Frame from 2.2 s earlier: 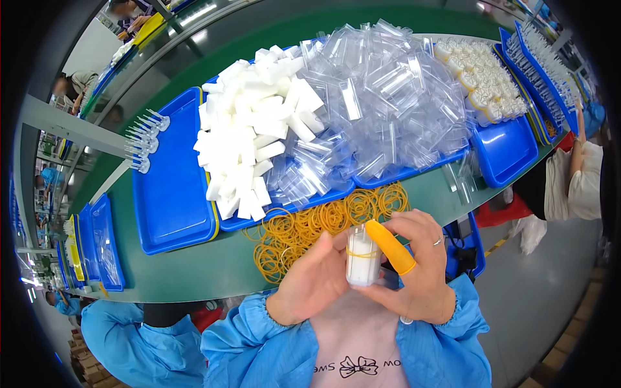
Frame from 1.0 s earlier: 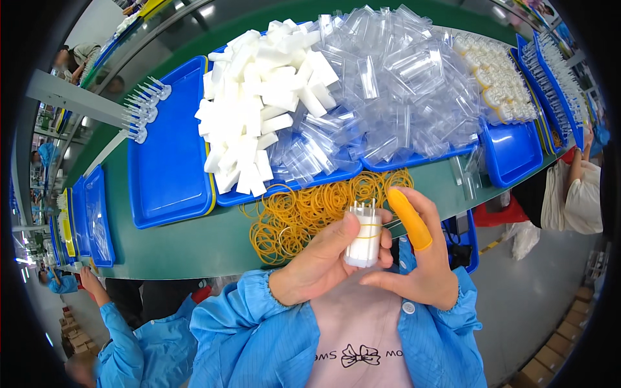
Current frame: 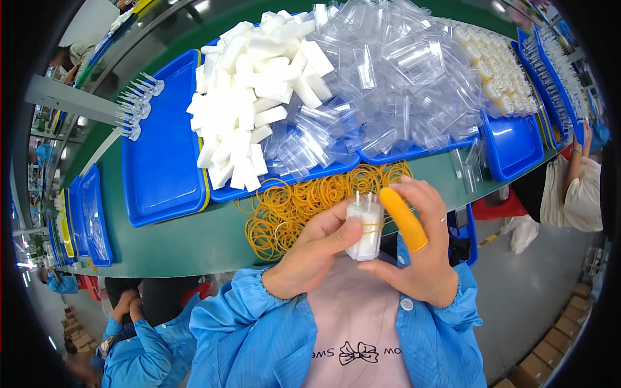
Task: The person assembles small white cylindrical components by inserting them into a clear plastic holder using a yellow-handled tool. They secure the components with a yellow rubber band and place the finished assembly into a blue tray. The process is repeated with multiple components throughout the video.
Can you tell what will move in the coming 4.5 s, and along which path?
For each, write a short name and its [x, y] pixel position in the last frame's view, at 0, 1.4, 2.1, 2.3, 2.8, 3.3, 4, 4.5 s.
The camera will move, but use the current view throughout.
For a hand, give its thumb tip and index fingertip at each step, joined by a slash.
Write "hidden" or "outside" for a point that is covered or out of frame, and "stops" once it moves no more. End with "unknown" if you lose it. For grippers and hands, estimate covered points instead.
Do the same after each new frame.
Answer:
rubber-banded white foam assembly: [365, 229] [368, 235] [513, 152] [506, 116] [502, 110] stops
left hand: [356, 216]/[375, 200] [360, 226]/[369, 198] [341, 240]/[348, 188] [338, 238]/[344, 201] [317, 233]/[325, 214] [217, 207]/[224, 198] [153, 132]/[148, 114] [136, 109]/[131, 99]
right hand: [371, 254]/[385, 202] [369, 260]/[383, 211] [513, 165]/[534, 142] [505, 123]/[521, 111] [507, 121]/[521, 110] [523, 116]/[530, 108] [553, 151]/[568, 110] [363, 184]/[363, 158]

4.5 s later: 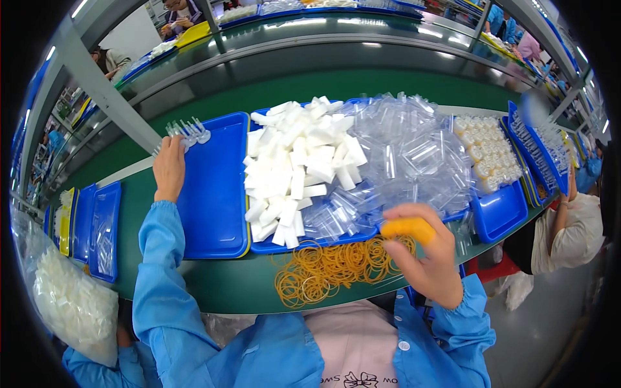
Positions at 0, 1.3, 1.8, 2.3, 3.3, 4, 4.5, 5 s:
clear plastic pronged holder: [167, 148] [349, 286] [343, 287] [307, 265] [341, 282] [328, 267] [330, 275] [338, 273]
white foam piece: hidden [393, 236] [376, 266] [309, 256] [349, 284] [340, 266] [340, 275] hidden
white foam piece: [314, 191] [314, 191] [314, 191] [314, 191] [367, 234] [330, 258] [331, 270] hidden
white foam piece: hidden [357, 178] [357, 178] [357, 178] [357, 178] [354, 178] [364, 209] [357, 252]
left hand: [182, 147]/[179, 136] [336, 307]/[337, 292] [333, 306]/[333, 292] [301, 284]/[290, 270] [324, 299]/[330, 291] [314, 284]/[311, 269] [313, 291]/[314, 284] [327, 295]/[331, 289]
right hand: [389, 244]/[392, 227] [405, 227]/[401, 214] [387, 256]/[386, 246] [339, 222]/[340, 202] [372, 220]/[370, 233] [358, 189]/[361, 179] [373, 204]/[367, 183] [366, 243]/[364, 233]

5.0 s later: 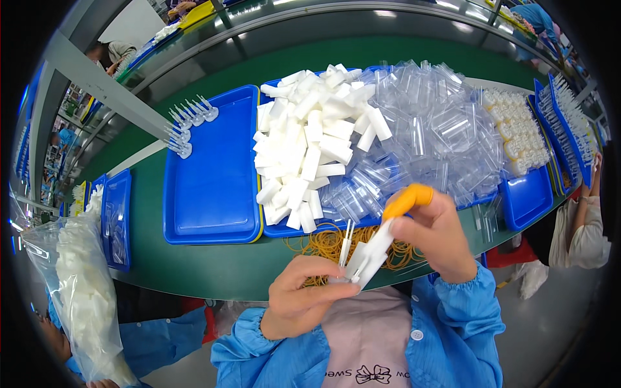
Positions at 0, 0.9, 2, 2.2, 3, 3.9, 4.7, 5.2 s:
clear plastic pronged holder: [355, 264] [347, 248] [304, 228] [315, 232] [350, 247] [298, 224] [302, 233] [353, 267]
white foam piece: [377, 243] [349, 241] hidden hidden hidden hidden hidden hidden
white foam piece: hidden hidden [373, 158] [369, 167] [350, 234] hidden hidden hidden
white foam piece: hidden hidden hidden hidden [328, 215] [328, 215] [356, 196] [379, 205]
left hand: [343, 288]/[348, 283] [331, 267]/[330, 253] [291, 251]/[285, 238] [300, 251]/[297, 239] [331, 264]/[336, 252] [282, 245]/[277, 230] [285, 251]/[281, 240] [331, 290]/[344, 283]
right hand: [388, 232]/[385, 220] [384, 132]/[395, 130] [358, 188]/[355, 179] [382, 161]/[379, 155] [359, 218]/[359, 211] [352, 229]/[352, 209] [367, 209]/[371, 195] [389, 199]/[379, 175]

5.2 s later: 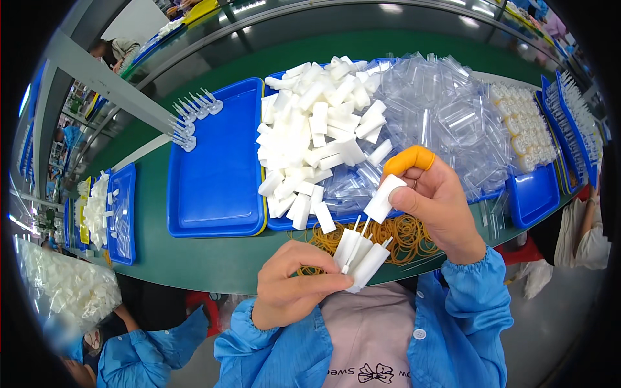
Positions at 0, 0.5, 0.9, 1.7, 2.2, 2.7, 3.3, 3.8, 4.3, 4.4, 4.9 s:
clear plastic pronged holder: [357, 262] [363, 263] [366, 263] [376, 268] [377, 282] [382, 284] [379, 280] [365, 274] [326, 253] [326, 254] [386, 269]
white foam piece: [384, 198] [393, 208] [392, 234] [381, 256] hidden hidden hidden hidden hidden hidden hidden
clear plastic sleeve: hidden hidden hidden hidden hidden hidden hidden hidden hidden [504, 204] [442, 266]
left hand: [335, 285]/[348, 278] [339, 294]/[360, 286] [345, 293]/[362, 292] [387, 301]/[359, 249] [388, 304]/[389, 263] [389, 314]/[408, 273] [375, 324]/[366, 262] [366, 293]/[357, 238] [312, 234]/[333, 219] [304, 236]/[329, 224] [385, 276]/[381, 252]
right hand: [394, 191]/[385, 167] [404, 195]/[392, 177] [404, 220]/[398, 207] [389, 271]/[391, 255] [381, 295]/[372, 220] [391, 285]/[384, 213] [405, 287]/[395, 230] [378, 303]/[372, 258] [480, 223]/[490, 218] [477, 223]/[487, 217] [444, 282]/[471, 252]

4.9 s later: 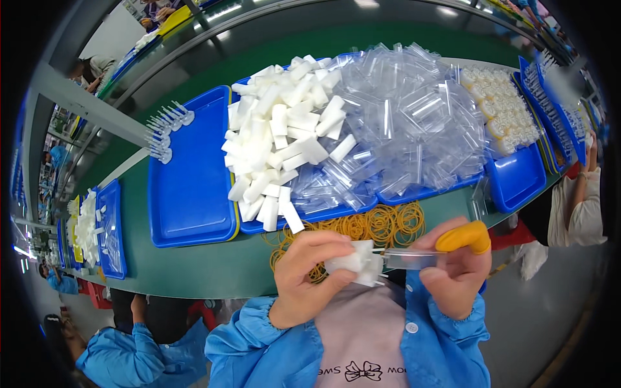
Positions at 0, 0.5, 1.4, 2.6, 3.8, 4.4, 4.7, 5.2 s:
clear plastic pronged holder: [355, 265] [353, 272] [351, 269] [361, 266] [359, 259] [374, 265] [380, 268] [384, 272]
clear plastic sleeve: [411, 259] [400, 271] [397, 276] [400, 267] [365, 269] [383, 276] [390, 278] hidden
clear plastic sleeve: hidden hidden hidden hidden [474, 203] [445, 250] [428, 251] [423, 257]
left hand: [356, 272]/[348, 247] [360, 285]/[352, 262] [361, 286]/[356, 266] [346, 288]/[340, 256] [339, 274]/[329, 248] [355, 286]/[347, 256] [363, 294]/[355, 265] [373, 301]/[377, 267]
right hand: [415, 275]/[442, 242] [403, 291]/[431, 254] [394, 298]/[418, 258] [417, 268]/[423, 251] [463, 228]/[473, 217] [462, 244]/[456, 230] [445, 246]/[449, 225] [434, 260]/[444, 240]

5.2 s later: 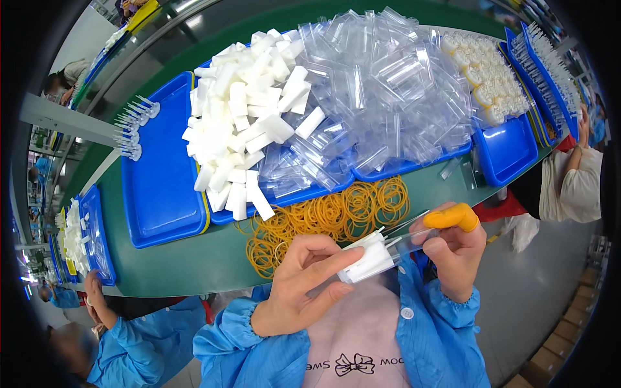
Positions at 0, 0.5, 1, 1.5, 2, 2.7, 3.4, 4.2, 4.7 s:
clear plastic pronged holder: [364, 259] [358, 247] [359, 247] [357, 252] [357, 253] [326, 233] [361, 247] [368, 248] [374, 249]
clear plastic sleeve: [408, 241] [394, 249] [376, 261] [368, 268] [369, 265] [336, 247] [375, 260] [382, 260] [385, 261]
clear plastic sleeve: [450, 169] [450, 169] [450, 169] [450, 169] [450, 169] [447, 184] [426, 225] [414, 229] [418, 235]
left hand: [354, 291]/[355, 254] [346, 275]/[332, 235] [340, 275]/[332, 234] [339, 287]/[329, 234] [347, 284]/[342, 237] [313, 263]/[285, 205] [352, 282]/[339, 235] [357, 278]/[355, 237] [361, 280]/[365, 239]
right hand: [420, 244]/[430, 221] [411, 251]/[425, 229] [399, 268]/[410, 247] [377, 284]/[395, 248] [379, 278]/[385, 241] [445, 200]/[449, 187] [443, 218]/[439, 207] [422, 227]/[432, 207] [425, 231]/[435, 213]

